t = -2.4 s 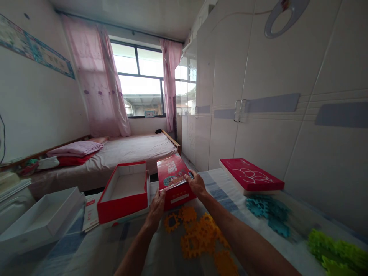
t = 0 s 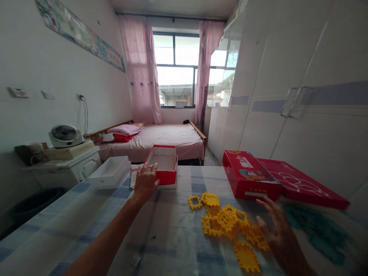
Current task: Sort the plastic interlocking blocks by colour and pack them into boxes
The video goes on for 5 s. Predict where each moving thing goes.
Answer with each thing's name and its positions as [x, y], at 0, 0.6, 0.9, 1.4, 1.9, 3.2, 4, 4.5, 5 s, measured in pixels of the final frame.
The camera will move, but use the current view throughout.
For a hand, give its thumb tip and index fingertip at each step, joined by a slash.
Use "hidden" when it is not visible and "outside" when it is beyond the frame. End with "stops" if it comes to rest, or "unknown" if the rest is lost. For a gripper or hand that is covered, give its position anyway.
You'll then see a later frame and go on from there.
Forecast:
red box with white interior: [162, 165] [174, 159] [191, 161] [210, 183] [215, 186] [210, 187] [210, 186] [211, 185] [213, 185]
bunch of yellow blocks: [229, 221] [229, 221] [229, 221] [252, 247] [241, 246] [250, 238] [211, 174] [209, 187] [209, 187]
small stack of yellow blocks: hidden hidden hidden hidden hidden hidden hidden [289, 271] outside
left hand: [157, 178]/[157, 166] [168, 175]/[167, 173] [183, 178]/[181, 175] [204, 202]/[203, 199] [205, 203]/[209, 193] [199, 207]/[205, 195] stops
right hand: [259, 216]/[256, 203] [212, 215]/[209, 198] [190, 212]/[189, 198] [226, 251]/[220, 226] [242, 252]/[244, 221] [244, 238]/[244, 230] [208, 163]/[210, 167] [267, 235]/[260, 222] outside

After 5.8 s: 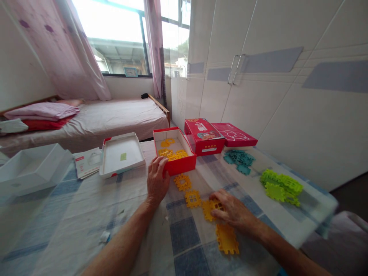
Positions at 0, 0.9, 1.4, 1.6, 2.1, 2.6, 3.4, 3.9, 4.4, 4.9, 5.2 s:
red box with white interior: [174, 152] [171, 151] [167, 150] [165, 150] [168, 148] [167, 150] [165, 150] [170, 150] [186, 147] stops
small stack of yellow blocks: [216, 208] [229, 243] [184, 157] hidden hidden hidden hidden hidden hidden hidden hidden
yellow square block: [193, 199] [193, 199] [193, 199] [191, 198] [204, 178] [193, 179] [180, 182] hidden hidden hidden hidden
left hand: [165, 171]/[168, 160] [165, 171]/[168, 160] [165, 170]/[167, 159] [165, 170]/[167, 159] [165, 170]/[167, 159] [165, 170]/[167, 159] [164, 170]/[167, 159] [167, 169]/[167, 161] [172, 164]/[174, 157] [131, 167]/[129, 158] [122, 169]/[128, 168]
right hand: [215, 210]/[210, 203] [228, 242]/[228, 233] [190, 160]/[195, 158] [193, 193]/[196, 187] [202, 179]/[202, 175] [190, 177]/[188, 171] [179, 183]/[180, 174] [186, 144]/[189, 138] [216, 178]/[212, 169] stops

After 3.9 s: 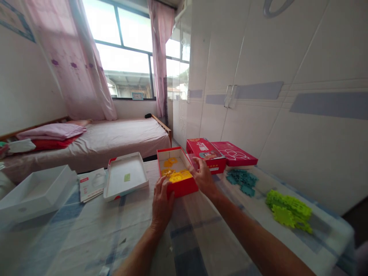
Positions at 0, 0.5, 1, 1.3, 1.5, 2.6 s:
red box with white interior: [177, 172] [193, 170] [193, 175] stops
patterned box lid: [126, 176] [126, 176] [126, 173] [127, 173] [126, 161] [187, 159]
left hand: [171, 190]/[171, 182] [176, 185]/[178, 178] [135, 189]/[134, 179] [127, 191]/[132, 189] [127, 181]/[128, 177] [168, 173]/[168, 172]
right hand: [190, 166]/[192, 159] [221, 201]/[216, 190] [219, 201]/[215, 193] [219, 201]/[215, 193] [221, 197]/[218, 187] [202, 162]/[201, 159]

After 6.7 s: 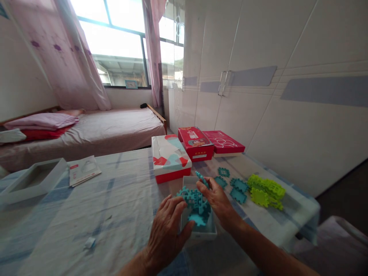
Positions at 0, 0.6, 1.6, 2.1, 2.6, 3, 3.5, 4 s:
white printed leaflet: [84, 171] [84, 171] hidden hidden [128, 166] [166, 173] [171, 180] [168, 179]
small stack of teal blocks: [237, 189] [234, 189] [224, 167] [219, 169] [219, 167] [193, 201] stops
left hand: [191, 220]/[190, 207] [187, 204]/[191, 195] unknown
right hand: [197, 183]/[199, 182] [224, 192]/[231, 176] [226, 162]/[226, 165] [216, 173]/[217, 164] [215, 171]/[218, 165] [201, 187]/[202, 173] [226, 196]/[221, 183] [226, 186]/[232, 182]

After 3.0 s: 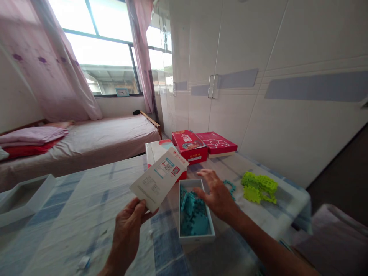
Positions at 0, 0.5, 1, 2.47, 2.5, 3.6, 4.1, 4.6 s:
white box with grey interior: [24, 199] [24, 199] [24, 199] [24, 199] [24, 199] [24, 199] [80, 188] [141, 176]
white printed leaflet: [160, 179] [166, 185] [162, 185] [193, 209] stops
plain beige card: hidden hidden hidden [212, 229] [213, 229] hidden [213, 184] [224, 175]
teal square block: [229, 188] [222, 192] [226, 194] hidden hidden hidden hidden hidden
left hand: [148, 200]/[150, 194] [155, 203]/[158, 196] [153, 203]/[157, 197] [184, 218]/[178, 199] [184, 219]/[178, 199] [149, 201]/[148, 186] unknown
right hand: [197, 190]/[197, 175] [223, 196]/[218, 184] [222, 186]/[227, 181] [200, 197]/[200, 181] [200, 197]/[200, 181] unknown

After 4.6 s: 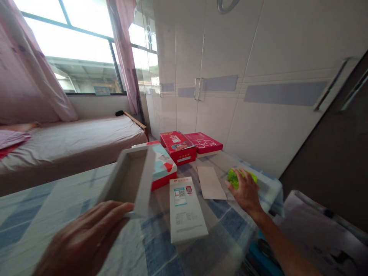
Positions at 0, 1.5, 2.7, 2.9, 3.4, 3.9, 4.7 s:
white box with grey interior: [129, 180] [222, 200] [226, 201] [227, 201] [233, 198] [230, 200] [225, 201]
bunch of lime green blocks: [240, 179] [224, 192] [237, 194] stops
small stack of lime green blocks: hidden [252, 177] [245, 171] [247, 172] [234, 193] hidden hidden
left hand: [121, 227]/[132, 213] [246, 234]/[249, 223] [203, 204]/[208, 197] [202, 203]/[210, 194] [221, 199]/[227, 195] [214, 208]/[226, 193] [224, 228]/[226, 210]
right hand: [228, 181]/[233, 171] [223, 195]/[221, 190] [238, 168]/[238, 169] [246, 162]/[243, 166] [233, 179]/[230, 174] [242, 189]/[240, 182] [227, 186]/[222, 177]

